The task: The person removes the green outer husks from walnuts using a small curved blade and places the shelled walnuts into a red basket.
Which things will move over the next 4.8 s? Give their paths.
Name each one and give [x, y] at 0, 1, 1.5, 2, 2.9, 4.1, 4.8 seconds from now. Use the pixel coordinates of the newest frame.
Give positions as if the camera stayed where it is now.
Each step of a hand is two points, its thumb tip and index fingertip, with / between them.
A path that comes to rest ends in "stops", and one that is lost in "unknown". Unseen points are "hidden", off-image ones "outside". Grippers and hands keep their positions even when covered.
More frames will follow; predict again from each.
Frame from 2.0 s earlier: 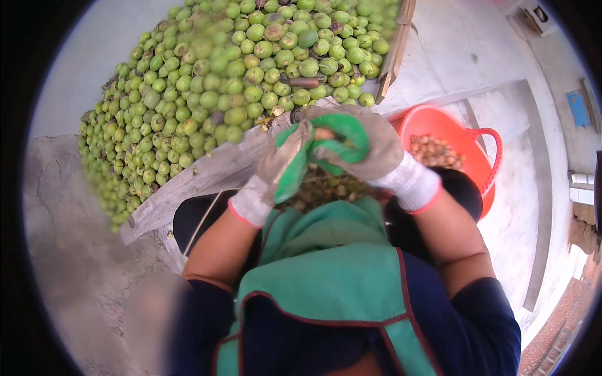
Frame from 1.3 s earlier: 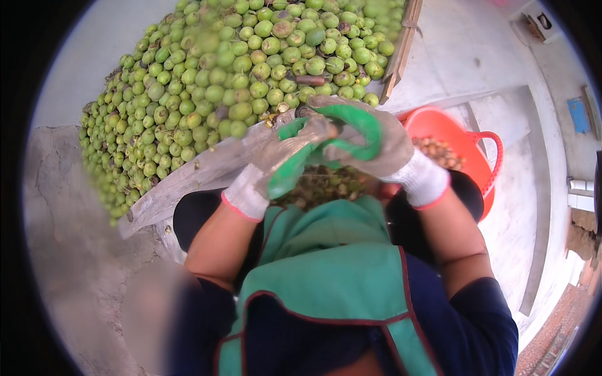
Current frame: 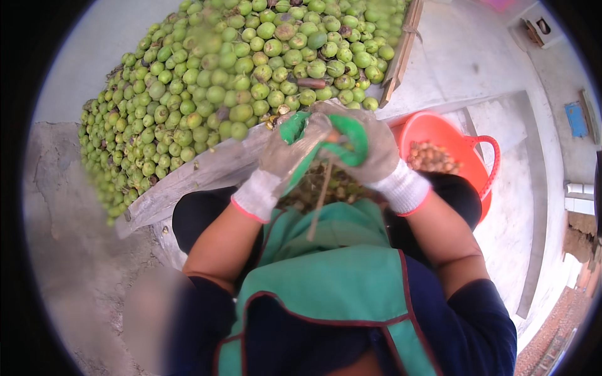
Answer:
partly husked brown walnut: [331, 135] [328, 149] hidden hidden hidden hidden hidden
left hand: [323, 128]/[326, 123] [335, 162]/[328, 132] [328, 173]/[324, 147] [330, 205]/[323, 180] [328, 167]/[336, 151] [328, 178]/[319, 166] [318, 94]/[316, 82]
right hand: [323, 150]/[323, 109] [336, 138]/[326, 146] [325, 157]/[320, 156] [343, 189]/[334, 187] [420, 138]/[425, 124] [339, 155]/[338, 150] [330, 34]/[339, 36]

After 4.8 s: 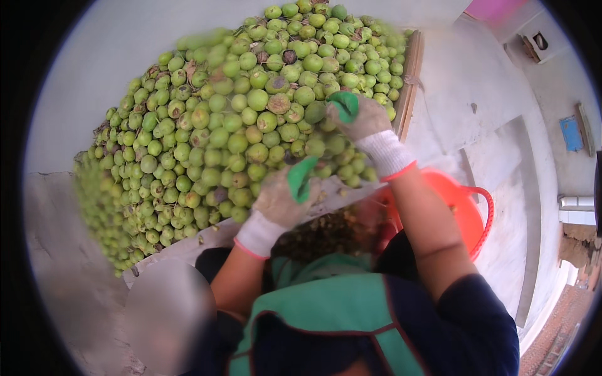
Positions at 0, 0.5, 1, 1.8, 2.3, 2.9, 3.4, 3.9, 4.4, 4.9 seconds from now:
walnut with green husk and stem: hidden hidden [298, 199] [233, 227] [228, 227] [210, 225] [248, 224] [277, 229] [278, 240] [277, 235]
small curved knife with brown handle: [308, 165] [308, 165] [308, 165] [308, 165] [308, 165] [294, 198] [274, 245] [304, 256] [297, 247] [322, 187]
left hand: [318, 187]/[315, 170] [296, 181]/[288, 154] [322, 221]/[307, 191] [249, 233]/[221, 204] [214, 236]/[224, 203] [196, 235]/[208, 201] [229, 217]/[252, 199] [262, 210]/[290, 212] [262, 228]/[283, 216] [260, 223]/[280, 211]
right hand: [329, 111]/[338, 107] [321, 63]/[344, 68] [326, 193]/[319, 187] [318, 171]/[314, 151] [320, 151]/[313, 136] [301, 159]/[312, 136] [294, 252]/[295, 236] [303, 267]/[315, 253] [310, 249]/[305, 246] [310, 196]/[327, 169]

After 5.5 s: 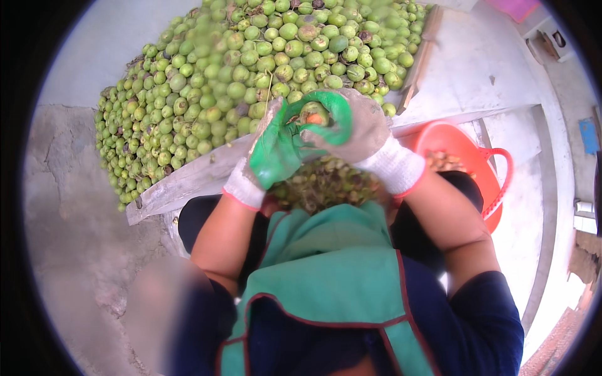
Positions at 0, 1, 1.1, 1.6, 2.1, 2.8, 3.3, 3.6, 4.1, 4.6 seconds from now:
walnut with green husk and stem: [314, 117] hidden hidden [339, 110] [332, 112] [323, 114] [345, 129] [334, 127] hidden hidden
left hand: [288, 104]/[320, 108] [322, 123]/[307, 98] [321, 122]/[307, 96] [301, 108]/[319, 104] [315, 104]/[324, 103] [315, 124]/[311, 101] [327, 158]/[319, 134] [323, 113]/[332, 113] [328, 123]/[330, 103] [329, 128]/[327, 101]
right hand: [304, 138]/[312, 106] [312, 110]/[317, 103] [314, 111]/[319, 104] [347, 109]/[345, 89] [324, 119]/[330, 103] [323, 112]/[323, 98] [346, 107]/[336, 119] [336, 109]/[346, 112] [332, 117]/[336, 103] [319, 114]/[332, 109]

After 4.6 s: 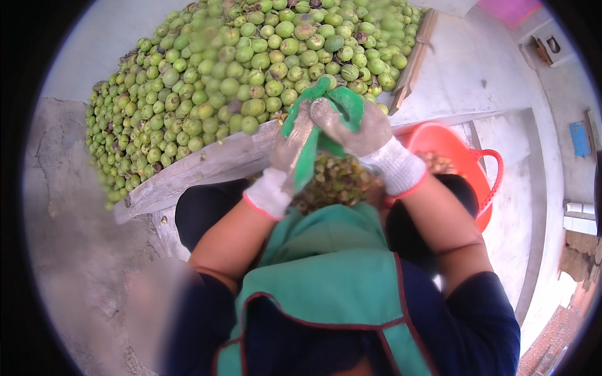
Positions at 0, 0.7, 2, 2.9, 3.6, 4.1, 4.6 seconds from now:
walnut with green husk and stem: hidden hidden [321, 109] [320, 117] [349, 127] [341, 130] [335, 129]
left hand: [326, 125]/[324, 98] [310, 114]/[337, 122] [312, 110]/[309, 92] [302, 117]/[304, 101] [316, 130]/[314, 116] [331, 124]/[338, 120] [322, 116]/[326, 114]
right hand: [316, 110]/[328, 107] [312, 148]/[320, 126] [329, 116]/[331, 102] [325, 128]/[319, 118] [344, 149]/[338, 109] [329, 145]/[331, 106] [328, 146]/[329, 107]

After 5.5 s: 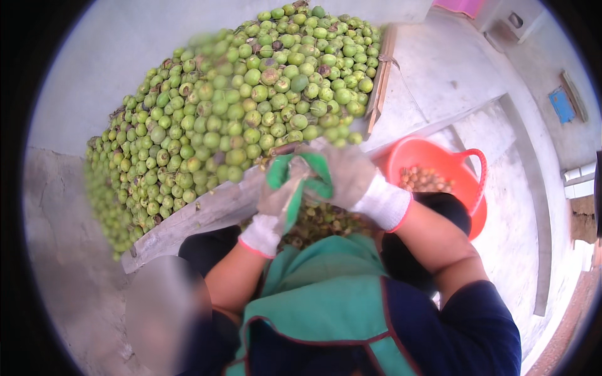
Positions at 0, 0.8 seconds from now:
left hand: [303, 167]/[304, 155] [292, 174]/[306, 181]
right hand: [308, 189]/[300, 152] [298, 203]/[305, 171]

